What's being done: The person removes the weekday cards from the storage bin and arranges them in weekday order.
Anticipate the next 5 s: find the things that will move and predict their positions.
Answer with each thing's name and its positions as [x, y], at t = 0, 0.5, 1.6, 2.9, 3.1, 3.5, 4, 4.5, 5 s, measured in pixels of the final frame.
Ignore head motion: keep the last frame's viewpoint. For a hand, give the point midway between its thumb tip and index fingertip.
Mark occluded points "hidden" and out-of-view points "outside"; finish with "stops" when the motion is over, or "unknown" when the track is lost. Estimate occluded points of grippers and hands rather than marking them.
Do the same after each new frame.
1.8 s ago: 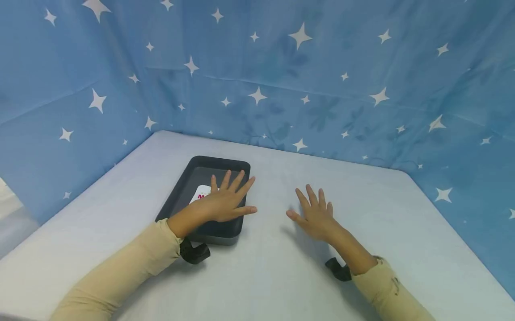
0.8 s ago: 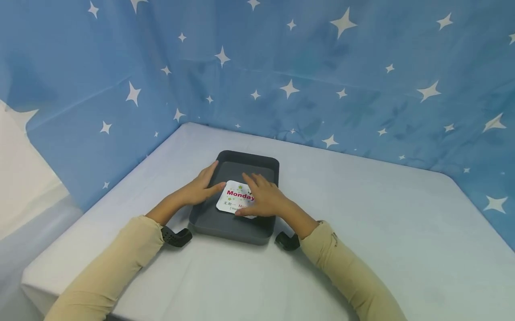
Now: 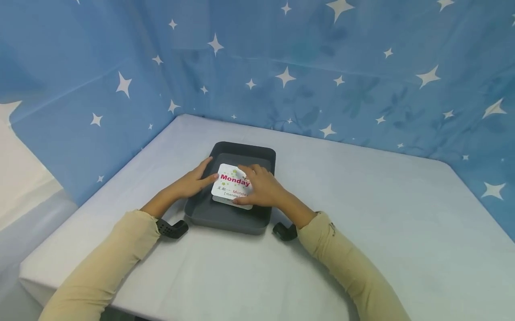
Monday card: [234, 184] [256, 166] [292, 176] [281, 184] stops
Tuesday card: hidden [236, 189] [236, 189] [236, 189] [236, 189] [235, 188] [239, 168] [293, 164] [323, 182]
right hand: [240, 182] [267, 167] [299, 175] [253, 166] [241, 183] [240, 186] [250, 170] [305, 170] [334, 190]

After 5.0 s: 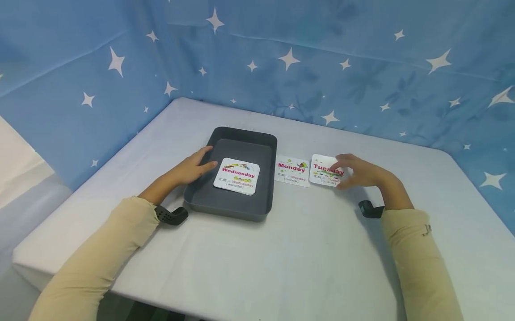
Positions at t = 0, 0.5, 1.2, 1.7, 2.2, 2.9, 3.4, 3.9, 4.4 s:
Wednesday card: [237, 177] [237, 177] [237, 177] [237, 177] [237, 177] [237, 172] [270, 155] [313, 162] [370, 178]
right hand: [338, 180] [337, 185] [337, 185] [317, 166] [250, 160] [245, 173] [280, 156] [326, 169] [381, 187]

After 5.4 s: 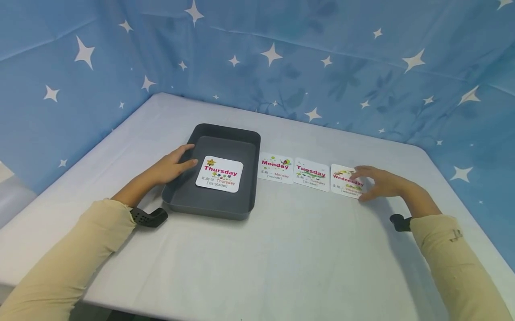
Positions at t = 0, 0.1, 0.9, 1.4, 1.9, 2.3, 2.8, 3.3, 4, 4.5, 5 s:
Thursday card: [220, 174] [220, 174] [220, 174] [220, 174] [220, 174] [221, 174] [222, 170] [250, 158] [277, 190] [274, 199] [274, 201]
right hand: [357, 191] [357, 191] [338, 169] [253, 151] [228, 176] [227, 174] [229, 170] [260, 160] [291, 191] [287, 205] [284, 210]

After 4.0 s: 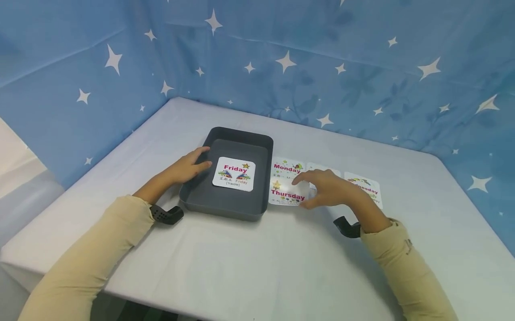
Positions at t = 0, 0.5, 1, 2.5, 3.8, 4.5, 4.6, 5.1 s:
Thursday card: [288, 193] [285, 201] stops
Friday card: [234, 174] [234, 174] [234, 174] [233, 175] [240, 162] [282, 179] [290, 183] [320, 200]
right hand: [302, 194] [297, 208] [294, 213] [241, 174] [253, 166] [296, 183] [305, 187] [335, 202]

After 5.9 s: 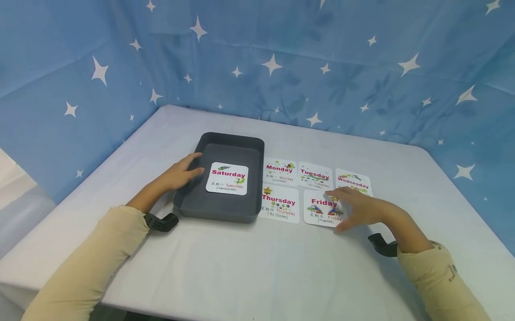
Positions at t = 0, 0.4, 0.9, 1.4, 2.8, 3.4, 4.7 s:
Saturday card: [228, 178] [228, 178] [228, 178] [228, 178] [227, 177] [227, 175] [278, 171]
right hand: [334, 213] [332, 215] [332, 215] [270, 168] [231, 175] [232, 176] [290, 173]

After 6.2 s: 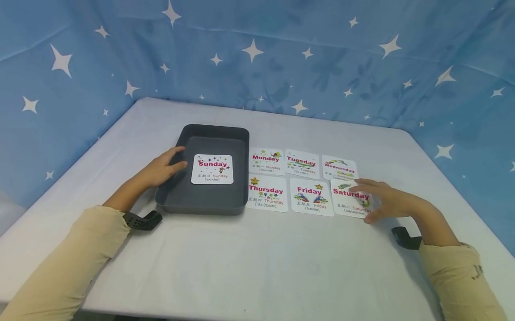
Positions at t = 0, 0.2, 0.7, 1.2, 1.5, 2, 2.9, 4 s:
Sunday card: [212, 169] [212, 169] [212, 169] [212, 169] [212, 169] [212, 169] [213, 171] [280, 155]
right hand: [360, 208] [360, 208] [361, 209] [359, 207] [361, 204] [300, 160] [216, 170] [278, 155]

